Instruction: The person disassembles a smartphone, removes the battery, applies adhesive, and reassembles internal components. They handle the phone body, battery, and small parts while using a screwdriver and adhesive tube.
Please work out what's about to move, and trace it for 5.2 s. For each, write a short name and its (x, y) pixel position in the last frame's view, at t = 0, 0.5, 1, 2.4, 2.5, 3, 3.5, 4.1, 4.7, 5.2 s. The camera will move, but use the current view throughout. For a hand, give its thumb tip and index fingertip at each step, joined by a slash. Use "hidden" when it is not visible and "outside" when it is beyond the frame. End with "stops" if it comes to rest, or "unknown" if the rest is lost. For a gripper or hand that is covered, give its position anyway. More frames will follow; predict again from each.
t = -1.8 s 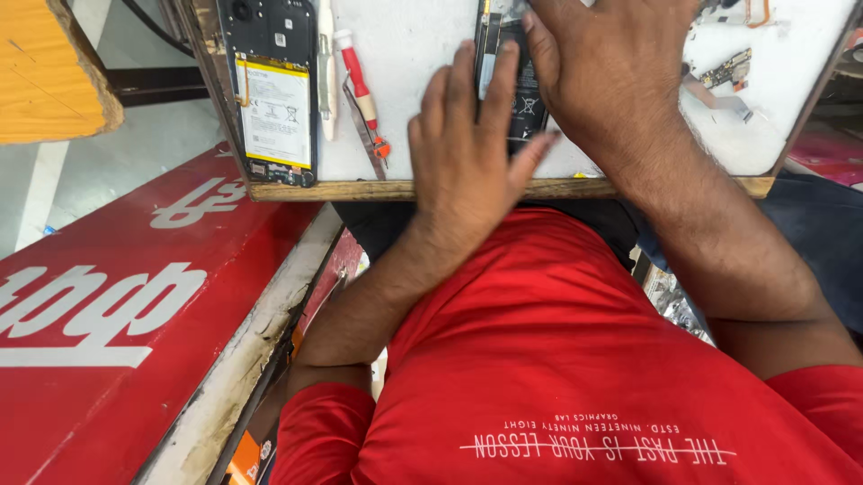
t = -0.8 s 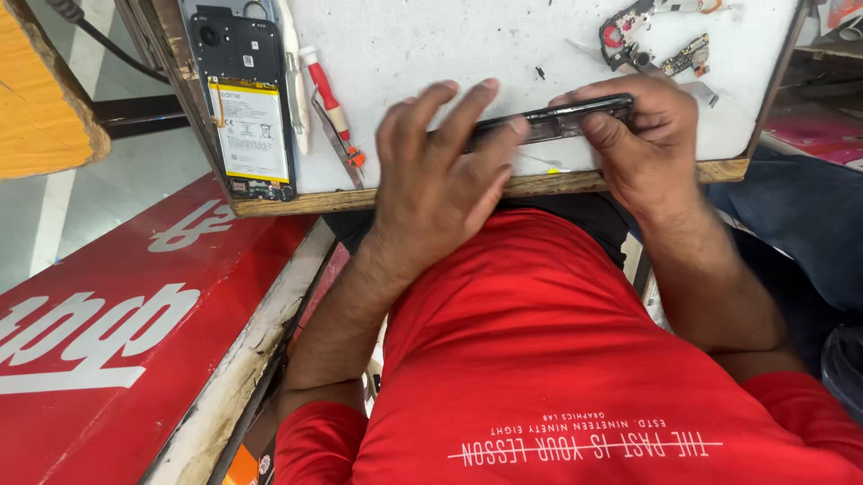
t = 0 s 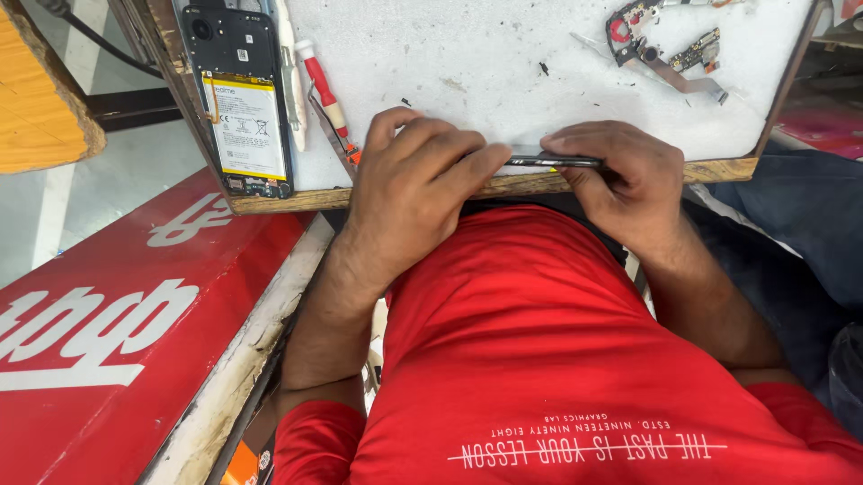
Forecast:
black phone body with black battery: (519, 160) (505, 152) (507, 153) (535, 137) (530, 135) (520, 130) (521, 131) (577, 135) (579, 142) (541, 136)
left hand: (477, 165)/(505, 144) outside outside (522, 146)/(517, 131) (512, 133)/(508, 120) (428, 66)/(421, 60) (429, 62)/(422, 51) (562, 111)/(539, 111) (553, 99)/(545, 98) (538, 99)/(541, 82)
right hand: (565, 155)/(560, 144) (577, 134)/(565, 133) (574, 139)/(564, 128) (549, 136)/(562, 114) (556, 132)/(570, 111) (599, 76)/(601, 46) (610, 82)/(610, 38) (602, 85)/(603, 50) (596, 82)/(596, 97) (591, 85)/(600, 119)

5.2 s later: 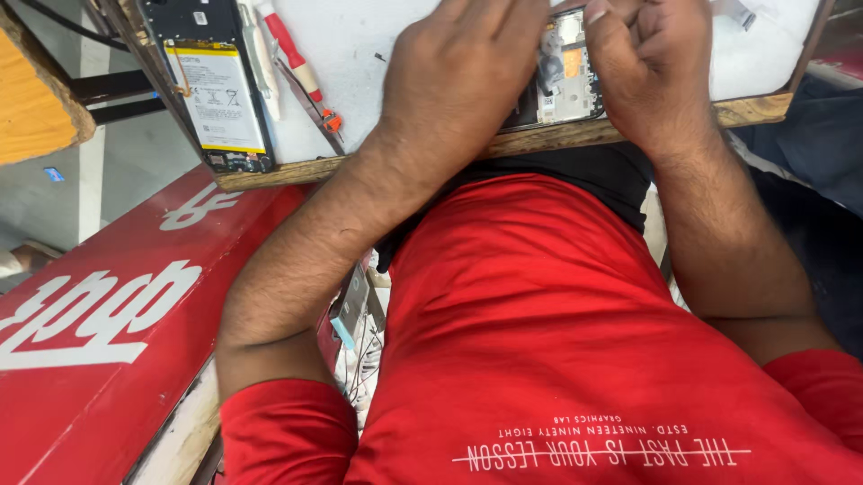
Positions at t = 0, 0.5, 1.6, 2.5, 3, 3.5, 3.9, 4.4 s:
black phone body with black battery: (542, 78) (514, 80) (534, 75) (524, 93) (549, 103) (528, 85) (530, 83) (542, 96)
left hand: (532, 30)/(533, 7) (427, 3)/(419, 11) (374, 5)/outside (472, 61)/(469, 60) (508, 112)/(535, 69) (556, 116)/(552, 101) (557, 119)/(559, 96) (529, 116)/(536, 83)
right hand: (598, 10)/(610, 51) (585, 23)/(586, 10) (618, 55)/(646, 5) (575, 111)/(581, 68) (571, 121)/(574, 87) (582, 122)/(578, 81) (588, 118)/(580, 84) (587, 102)/(588, 96)

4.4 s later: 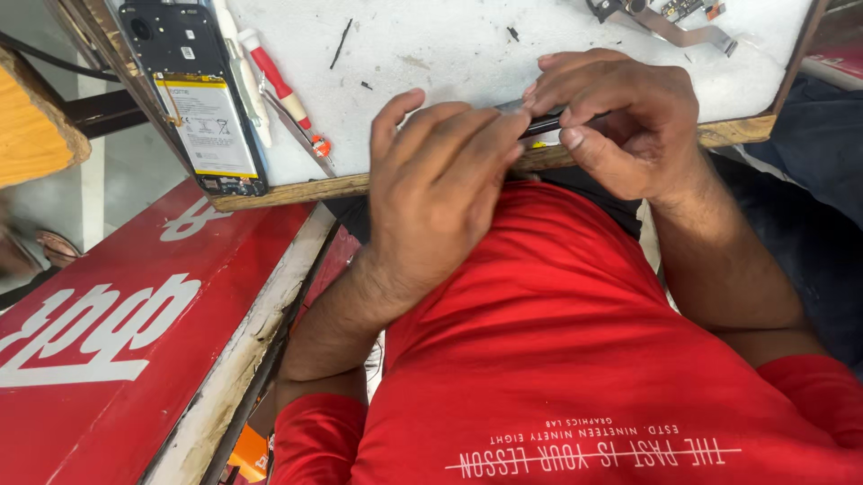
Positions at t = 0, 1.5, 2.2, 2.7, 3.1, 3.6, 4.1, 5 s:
black phone body with black battery: (526, 124) (517, 118) (517, 113) (511, 106) (505, 120) (503, 133) (493, 145) (480, 150)
black plastic motherboard cover: (603, 8) (603, 8) (603, 8) (603, 8) (603, 8) (603, 8) (603, 8) outside
left hand: (514, 144)/(520, 114) (511, 141)/(536, 114) (515, 134)/(539, 112) (418, 97)/(411, 61) (380, 49)/(375, 17) outside (501, 14)/outside (488, 34)/outside
right hand: (571, 129)/(572, 123) (570, 105)/(571, 111) (568, 102)/(574, 98) (569, 100)/(587, 72) (568, 108)/(582, 81) (560, 124)/(563, 110) (559, 141)/(549, 132) (576, 150)/(548, 139)

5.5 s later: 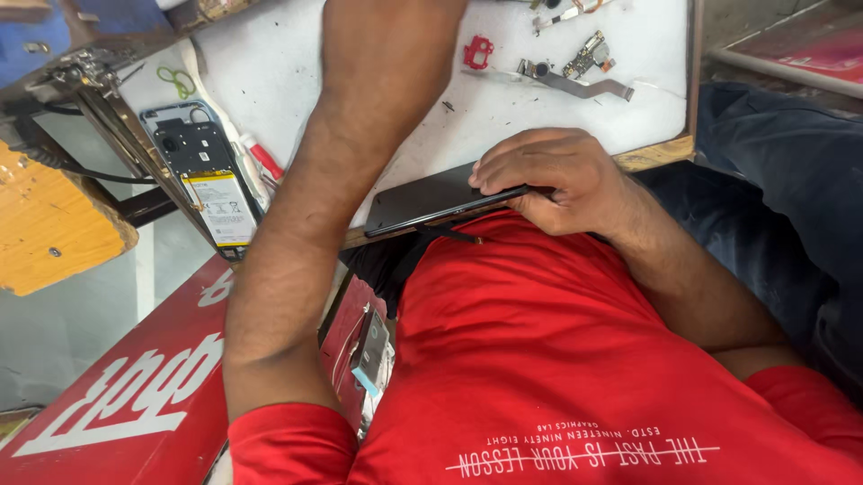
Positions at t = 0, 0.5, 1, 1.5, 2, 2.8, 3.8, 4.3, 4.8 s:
black phone body with black battery: (445, 199) (450, 195) (460, 188) (461, 189) (454, 192) (439, 153) (337, 146) (300, 151) (293, 147)
black loudspeaker module: hidden hidden (368, 62) (374, 49) (377, 42) (363, 55) stops
dark flat ribbon flex cable: (585, 90) (585, 90) (585, 90) (585, 90) (585, 90) (567, 85) hidden hidden hidden
translucent plastic strip: (512, 77) (512, 77) (512, 77) (512, 77) (512, 77) (523, 75) (532, 78) (541, 54) (510, 82)
left hand: (429, 17)/(440, 10) (375, 27)/(369, 23) (333, 81)/(322, 64) (409, 97)/(386, 56) (441, 120)/(415, 80) (399, 185)/(390, 161) (304, 204)/(295, 181) (276, 207)/(267, 191) (269, 210)/(262, 195)
right hand: (525, 189)/(497, 185) (527, 186)/(498, 181) (523, 179)/(508, 175) (515, 179)/(513, 175) (522, 180)/(508, 177) (602, 97)/(602, 64) (595, 45)/(607, 22) (606, 45)/(616, 26) (639, 2)/outside

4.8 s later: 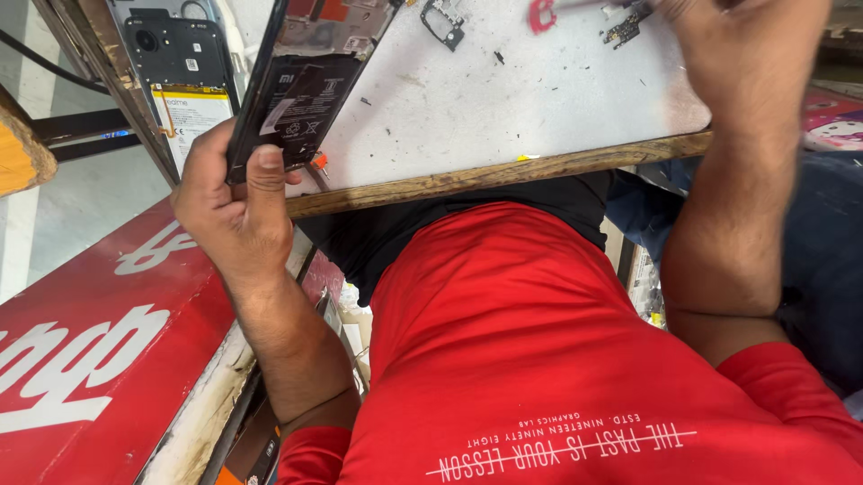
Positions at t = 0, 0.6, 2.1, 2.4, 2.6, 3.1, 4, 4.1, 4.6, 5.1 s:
black phone body with black battery: (310, 74) (347, 79) (491, 138) (491, 134) (499, 139) (504, 136) (498, 146) (498, 147) (497, 155) (497, 164)
long thin black button strip: (344, 58) (344, 58) (344, 58) (344, 58) (344, 58) (344, 58) (349, 54) (355, 50) (375, 97) (436, 103)
translucent plastic strip: (559, 49) (530, 74) stops
purple fingerprint sensor with flex: hidden (649, 4) (619, 33) stops
left hand: (272, 143)/(259, 128) (300, 143)/(283, 123) (442, 158)/(441, 136) (449, 152)/(449, 130) (450, 159)/(452, 137) (454, 158)/(454, 135) (350, 70)/(332, 58) (351, 67)/(333, 58) (365, 115)/(357, 103) (419, 109)/(415, 96)
right hand: outside (668, 47)/(663, 16) (649, 17)/outside outside outside (571, 107)/(551, 100) (561, 137)/(549, 120) (561, 139)/(550, 120) (555, 166)/(550, 144) (551, 172)/(546, 155)

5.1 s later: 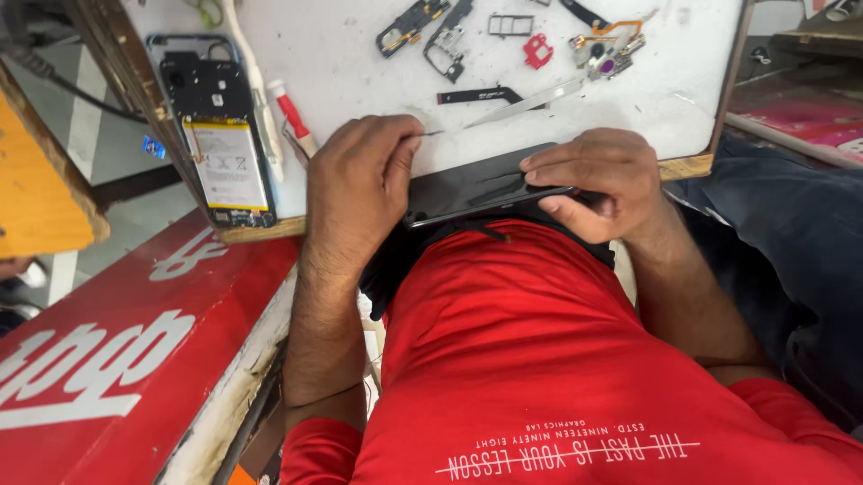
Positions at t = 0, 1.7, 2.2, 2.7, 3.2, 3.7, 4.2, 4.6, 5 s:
black phone body with black battery: (492, 187) (481, 161) (476, 158) (479, 146) (483, 146) (492, 147) (498, 152) (499, 150) (507, 159)
long thin black button strip: (430, 133) (406, 88) hidden hidden hidden hidden hidden hidden hidden
left hand: (416, 139)/(412, 127) (395, 99)/(387, 89) unknown
right hand: (544, 196)/(539, 179) (541, 141)/(534, 125) (535, 137)/(530, 123) (528, 116)/(529, 85) (532, 108)/(527, 78) (538, 112)/(528, 87) (538, 111)/(527, 85) (535, 114)/(546, 91) (528, 112)/(552, 106)

